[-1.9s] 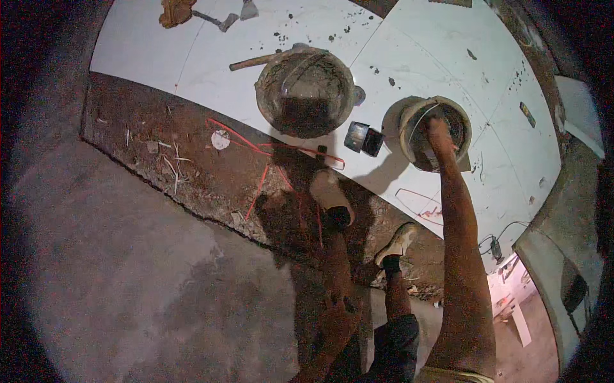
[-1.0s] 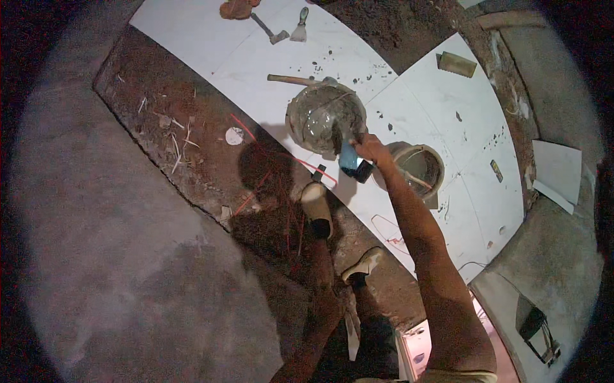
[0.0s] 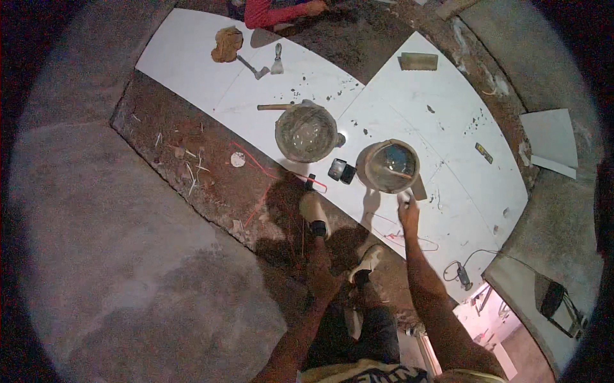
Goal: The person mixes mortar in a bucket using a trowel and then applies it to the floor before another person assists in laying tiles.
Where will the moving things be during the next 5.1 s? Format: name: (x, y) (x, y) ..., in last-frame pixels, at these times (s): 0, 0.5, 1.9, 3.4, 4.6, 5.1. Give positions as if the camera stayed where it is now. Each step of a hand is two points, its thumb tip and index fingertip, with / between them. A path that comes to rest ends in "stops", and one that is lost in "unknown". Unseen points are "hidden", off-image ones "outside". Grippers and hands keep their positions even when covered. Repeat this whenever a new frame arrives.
left hand: (343, 268)/(321, 254) (333, 292)/(324, 280) (338, 303)/(335, 293) (353, 307)/(348, 298) (349, 309)/(343, 300) (332, 316)/(330, 309)
right hand: (400, 196)/(408, 193) (437, 309)/(431, 309) (401, 373)/(407, 356) (414, 379)/(417, 361) (414, 375)/(417, 360) (412, 375)/(414, 364)

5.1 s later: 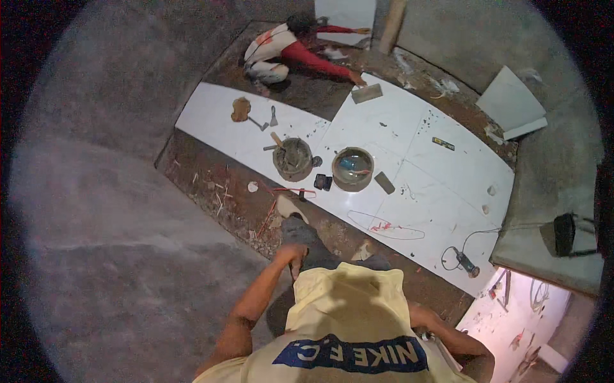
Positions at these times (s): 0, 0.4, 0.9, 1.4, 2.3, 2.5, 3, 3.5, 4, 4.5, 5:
wooden-handled mortar trowel: (285, 151) (285, 151) (282, 145) (307, 160) (305, 166) (299, 166) (304, 161) (291, 149) (293, 146) (309, 157) (312, 162)
left hand: (300, 253)/(299, 250) (291, 226)/(293, 229) (281, 168)/(295, 168) (284, 162)/(287, 160) (285, 172)/(292, 171) (282, 175)/(286, 172) (295, 180)/(296, 178) (286, 173)/(291, 173) (287, 179)/(291, 178) (283, 176)/(288, 173) (284, 173)/(288, 172)
right hand: (395, 323)/(396, 312) (361, 217)/(369, 214) (276, 137)/(278, 130) (306, 156)/(307, 154) (302, 168)/(301, 163) (296, 164)/(299, 164) (304, 154)/(308, 152) (294, 143)/(289, 145) (300, 147)/(290, 146) (309, 167)/(304, 159) (311, 159)/(312, 156)

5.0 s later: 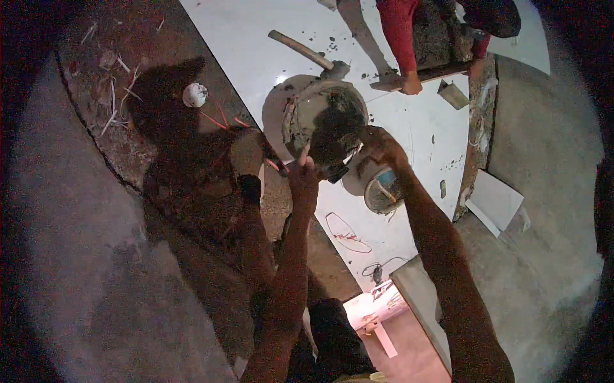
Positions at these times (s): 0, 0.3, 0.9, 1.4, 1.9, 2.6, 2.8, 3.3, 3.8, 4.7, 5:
wooden-handled mortar trowel: (351, 140) (341, 144) (350, 133) (331, 154) (356, 133) (348, 109) (342, 128) (371, 144) (348, 141) (351, 143) (364, 139)
left hand: (315, 158)/(313, 146) (301, 157)/(302, 147) (304, 163)/(305, 163) (307, 158)/(307, 155) (303, 159)/(303, 158) (295, 163)/(299, 155) (299, 162)/(304, 160) (304, 161)/(304, 156) (302, 162)/(304, 166) (297, 160)/(293, 145) (296, 158)/(300, 159)
right hand: (364, 151)/(364, 139) (348, 176)/(349, 161) (362, 144)/(358, 132) (344, 174)/(341, 157) (371, 165)/(365, 138) (371, 128)/(354, 110) (353, 148)/(347, 135) (378, 176)/(376, 161) (354, 160)/(355, 149) (367, 179)/(366, 164) (387, 182)/(384, 167)

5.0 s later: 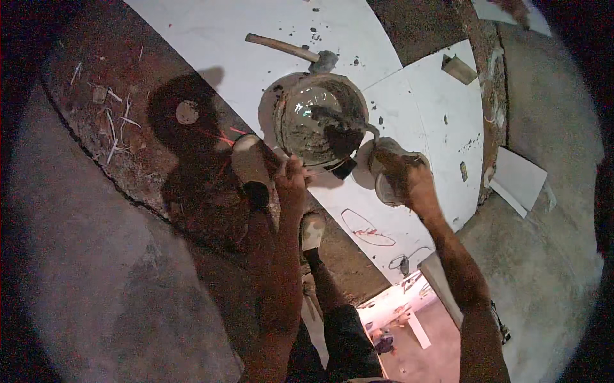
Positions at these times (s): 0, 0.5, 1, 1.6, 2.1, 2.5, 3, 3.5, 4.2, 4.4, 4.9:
wooden-handled mortar trowel: (363, 132) (362, 147) (346, 112) (328, 167) (354, 123) (361, 153) (341, 132) (343, 172) (343, 151) (343, 171) (306, 165)
left hand: (296, 161)/(301, 161) (304, 158)/(308, 168) (304, 166)/(306, 168) (295, 164)/(295, 166) (300, 168)/(304, 171) (311, 166)/(313, 171) (293, 166)/(297, 170) (295, 165)/(300, 170) (301, 167)/(302, 168) (305, 164)/(303, 168) (291, 168)/(301, 168)
right hand: (393, 175)/(388, 159) (395, 179)/(391, 165) (372, 119)/(372, 115) (339, 198)/(335, 183) (367, 131)/(373, 123) (388, 186)/(383, 174) (363, 142)/(367, 139) (359, 209)/(358, 199) (367, 166)/(370, 160) (368, 212)/(369, 201) (306, 181)/(314, 175)

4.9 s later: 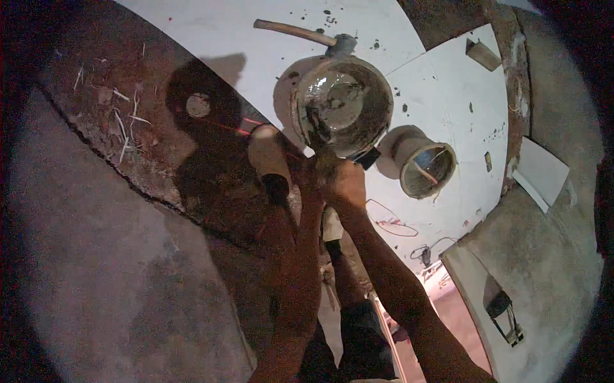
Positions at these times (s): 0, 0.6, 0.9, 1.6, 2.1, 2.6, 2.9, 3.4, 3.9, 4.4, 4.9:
wooden-handled mortar trowel: (324, 156) (349, 167) (346, 161) (338, 159) (369, 159) (338, 161) (346, 135) (364, 154) (383, 138) (376, 97) (366, 138)
left hand: (309, 158)/(319, 158) (318, 156)/(322, 157) (320, 155)/(324, 156) (314, 157)/(317, 160) (313, 155)/(322, 156) (323, 159)/(325, 161) (319, 158)/(327, 157) (323, 156)/(327, 159) (324, 156)/(331, 158) (318, 157)/(322, 147) (316, 151)/(321, 146)
right hand: (324, 173)/(334, 167) (360, 205)/(362, 192) (356, 197)/(359, 185) (349, 192)/(350, 181) (393, 198)/(386, 180) (345, 199)/(342, 173) (357, 155)/(362, 139) (374, 184)/(378, 170) (410, 172)/(413, 154) (409, 120)/(406, 112) (381, 155)/(375, 148)

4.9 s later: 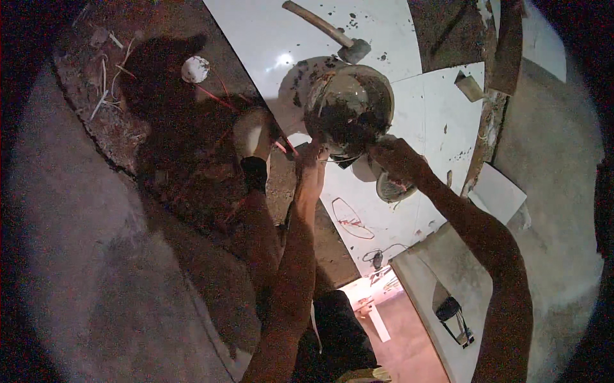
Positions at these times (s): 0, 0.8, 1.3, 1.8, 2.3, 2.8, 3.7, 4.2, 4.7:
wooden-handled mortar trowel: (363, 140) (347, 134) (376, 120) (369, 142) (368, 137) (358, 142) (374, 142) (392, 119) (399, 129)
large mortar bucket: (349, 112) (345, 107) (341, 106) (354, 110) (331, 104) (338, 104) (343, 110) (347, 113) (342, 111)
left hand: (313, 142)/(317, 139) (305, 148)/(312, 141) (299, 150)/(300, 150) (325, 155)/(320, 145) (290, 140)/(294, 138) (277, 149)/(294, 141) (300, 154)/(301, 145) (310, 153)/(313, 152) (306, 151)/(309, 146)
right hand: (374, 157)/(369, 150) (371, 127)/(356, 129) (400, 128)/(400, 124) (374, 178)/(381, 163) (379, 173)/(385, 154) (373, 181)/(382, 160) (352, 164)/(353, 162) (381, 149)/(386, 143) (395, 167)/(396, 158)

